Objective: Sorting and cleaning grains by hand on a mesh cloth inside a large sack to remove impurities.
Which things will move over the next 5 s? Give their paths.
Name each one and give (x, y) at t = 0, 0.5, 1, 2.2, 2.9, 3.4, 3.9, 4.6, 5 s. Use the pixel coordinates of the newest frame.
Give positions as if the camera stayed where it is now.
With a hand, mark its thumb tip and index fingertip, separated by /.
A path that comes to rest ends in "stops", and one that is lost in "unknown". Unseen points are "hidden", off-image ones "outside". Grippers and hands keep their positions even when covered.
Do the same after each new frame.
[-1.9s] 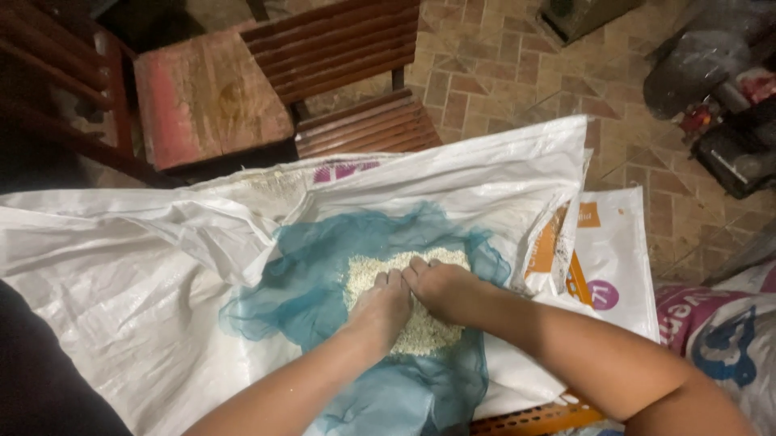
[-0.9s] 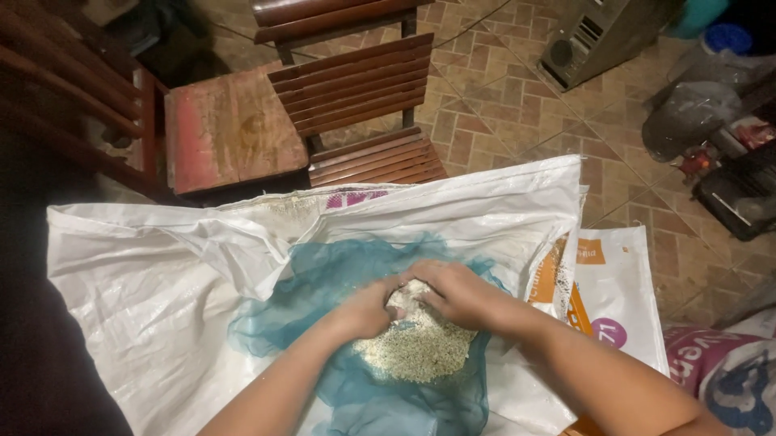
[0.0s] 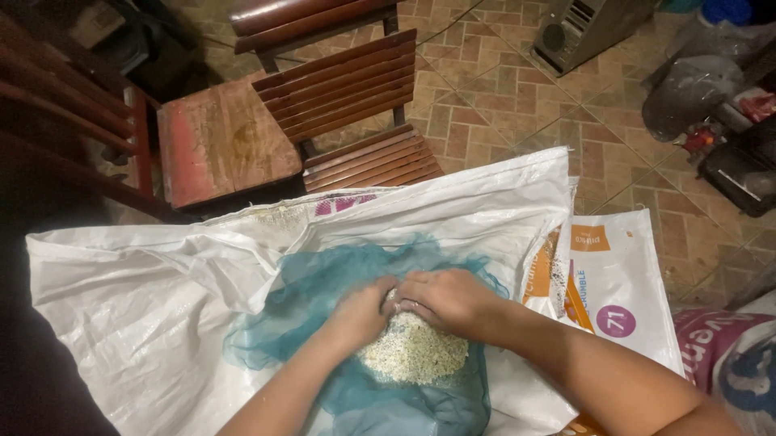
blue mesh cloth: (370, 337) (366, 337) (366, 337) (366, 342) (370, 341) (365, 336) (368, 363) (388, 344) (388, 344)
pile of pale grains: (412, 342) (410, 331) (413, 333) (407, 341) (421, 334) (421, 334) (417, 343) (431, 337) (429, 337)
left hand: (397, 308)/(400, 290) (365, 339)/(392, 310) (377, 318)/(381, 319) (369, 309)/(372, 298) (383, 320)/(374, 309) (375, 315)/(369, 299) (354, 329)/(361, 330) (386, 358)/(395, 305) (400, 352)/(397, 313)
right hand: (397, 307)/(396, 299) (446, 320)/(412, 302) (409, 314)/(421, 305) (390, 278)/(391, 275) unknown

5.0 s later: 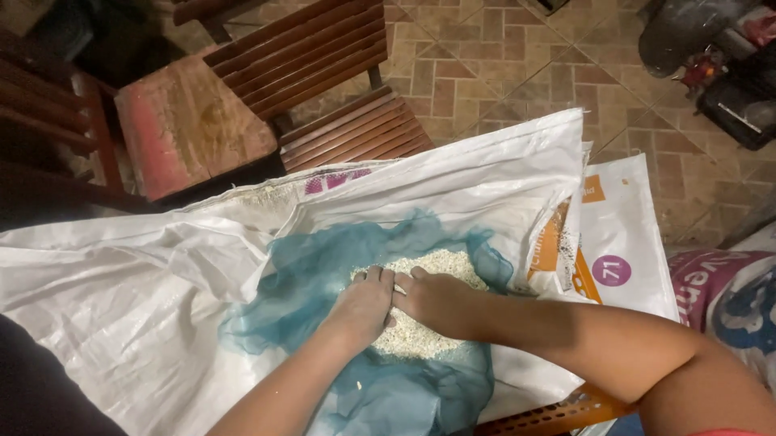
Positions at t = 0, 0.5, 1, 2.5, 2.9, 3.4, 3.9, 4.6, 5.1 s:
blue mesh cloth: (370, 317) (370, 317) (370, 317) (372, 321) (371, 321) (365, 325) (363, 323) (353, 338) (361, 329)
pile of pale grains: (418, 305) (423, 306) (453, 297) (415, 316) (410, 317) (402, 316) (410, 308) (412, 304) (403, 306)
left hand: (391, 322)/(385, 283) (385, 297)/(389, 282) (415, 278)/(420, 277) (386, 279)/(382, 285) (383, 284)/(381, 290) (375, 272)/(368, 268) (379, 275)/(377, 268) (392, 323)/(403, 271) (371, 289)/(363, 276)
right hand: (421, 304)/(405, 299) (422, 290)/(418, 285) (447, 275)/(439, 267) (397, 279)/(396, 269) (385, 275)/(404, 285) (400, 297)/(403, 287) (452, 234)/(454, 234) (431, 210)/(439, 211) (389, 291)/(393, 290)

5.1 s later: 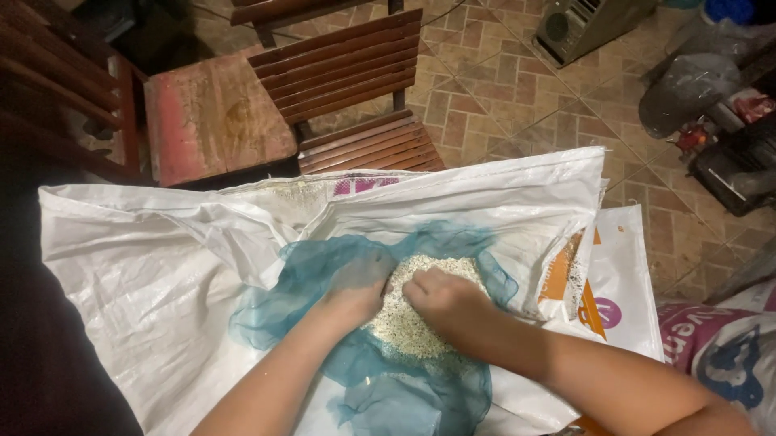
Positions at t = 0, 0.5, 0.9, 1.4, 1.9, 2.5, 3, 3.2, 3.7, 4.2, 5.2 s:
left hand: (393, 287)/(385, 275) (405, 328)/(405, 294) (395, 292)/(400, 280) (405, 278)/(391, 273) (394, 303)/(395, 282) (391, 294)/(398, 282) (397, 283)/(396, 275) (401, 280)/(397, 273) (395, 271)/(395, 263) (396, 263)/(384, 243) (385, 261)/(382, 233)
right hand: (413, 289)/(417, 289) (441, 313)/(426, 297) (411, 287)/(409, 283) (420, 275)/(412, 270) (422, 309)/(418, 285) (414, 294)/(409, 287) (413, 283)/(409, 277) (411, 286)/(409, 280) (427, 334)/(389, 299) (413, 296)/(403, 293) (443, 322)/(407, 280)

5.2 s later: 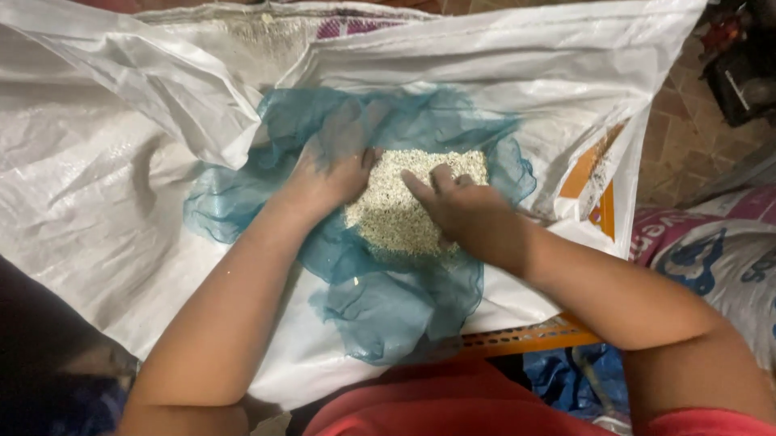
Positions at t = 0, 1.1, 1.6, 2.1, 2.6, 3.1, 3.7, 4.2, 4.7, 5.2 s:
left hand: (383, 148)/(382, 111) (377, 145)/(382, 108) (372, 144)/(380, 106) (372, 153)/(380, 122) (371, 159)/(382, 139) (370, 168)/(380, 158) (370, 178)/(376, 178) (427, 248)/(432, 251) (442, 250)/(436, 260) (447, 248)/(439, 245)
right hand: (440, 225)/(407, 174) (415, 226)/(390, 216) (395, 175)/(403, 152) (433, 218)/(435, 220) (395, 234)/(375, 172) (397, 210)/(387, 204) (399, 176)/(394, 155) (396, 162)/(420, 149) (398, 157)/(412, 142) (414, 156)/(433, 157)

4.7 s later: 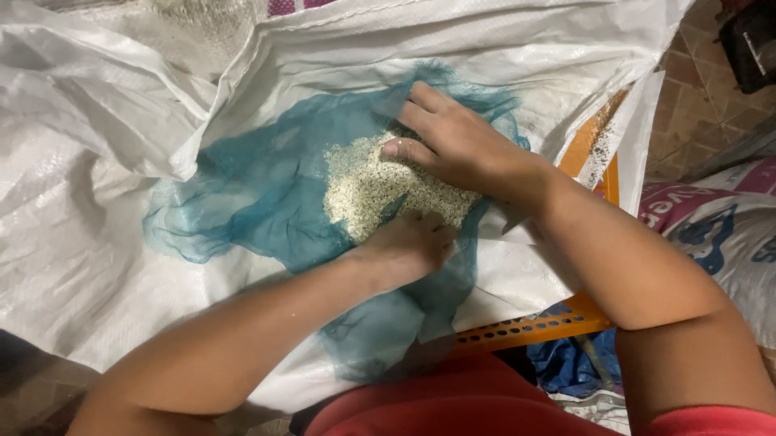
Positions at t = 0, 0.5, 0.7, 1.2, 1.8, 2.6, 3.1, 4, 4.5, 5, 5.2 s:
blue mesh cloth: (346, 216) (357, 218) (354, 221) (363, 223) (366, 223) (368, 221) (368, 217) (374, 221) (374, 226) (372, 241) (374, 245)
pile of pale grains: (393, 190) (397, 184) (394, 187) (416, 202) (410, 200) (417, 202) (414, 202) (400, 213) (400, 213) (397, 204) (403, 199)
left hand: (436, 240)/(430, 251) (439, 240)/(432, 236) (431, 228)/(429, 232) (403, 158)/(379, 137) (380, 158)/(384, 132) (360, 179)/(400, 139) (343, 180)/(400, 135) (368, 161)/(357, 166) (300, 310)/(338, 266) (305, 295)/(303, 290) (298, 288)/(306, 278)
right hand: (376, 147)/(393, 127) (396, 143)/(418, 141) (398, 149)/(409, 149) (497, 211)/(488, 212) (491, 199)/(467, 208) (520, 231)/(495, 221) (540, 187)/(522, 163) (528, 357)/(505, 275) (474, 348)/(464, 350) (523, 355)/(498, 315) (521, 355)/(507, 318)

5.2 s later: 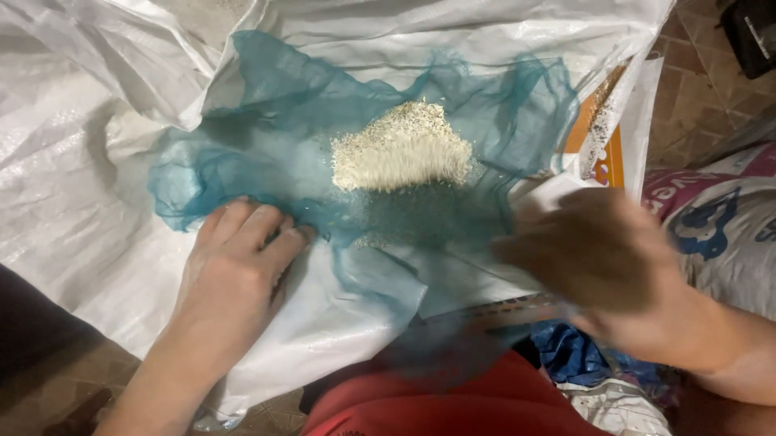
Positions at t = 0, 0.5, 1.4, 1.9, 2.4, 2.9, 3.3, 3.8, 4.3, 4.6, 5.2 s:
blue mesh cloth: (373, 191) (365, 201) (368, 201) (394, 187) (390, 179) (390, 178) (370, 186) (373, 188) (373, 188) (373, 186) (370, 178)
pile of pale grains: (401, 151) (401, 156) (420, 164) (416, 164) (404, 175) (398, 176) (398, 176) (400, 191) (397, 178) (402, 174) (392, 169)
left hand: (300, 241)/(307, 231) (302, 277)/(304, 273) (339, 179)/(340, 177) (324, 120)/(333, 101) (309, 147)/(332, 109) (398, 251)/(406, 218) (351, 321)/(347, 287) (369, 174)/(383, 150) (363, 194)/(376, 145) (371, 163)/(363, 161) (327, 120)/(354, 67)
right hand: (518, 288)/(504, 254) (483, 303)/(492, 303) (542, 189)/(529, 146) (605, 152)/(578, 144) (598, 146)/(576, 116) (484, 201)/(467, 190) (514, 245)/(468, 224) (410, 182)/(413, 146) (424, 185)/(393, 150) (425, 144)/(417, 133) (432, 117)/(403, 105)

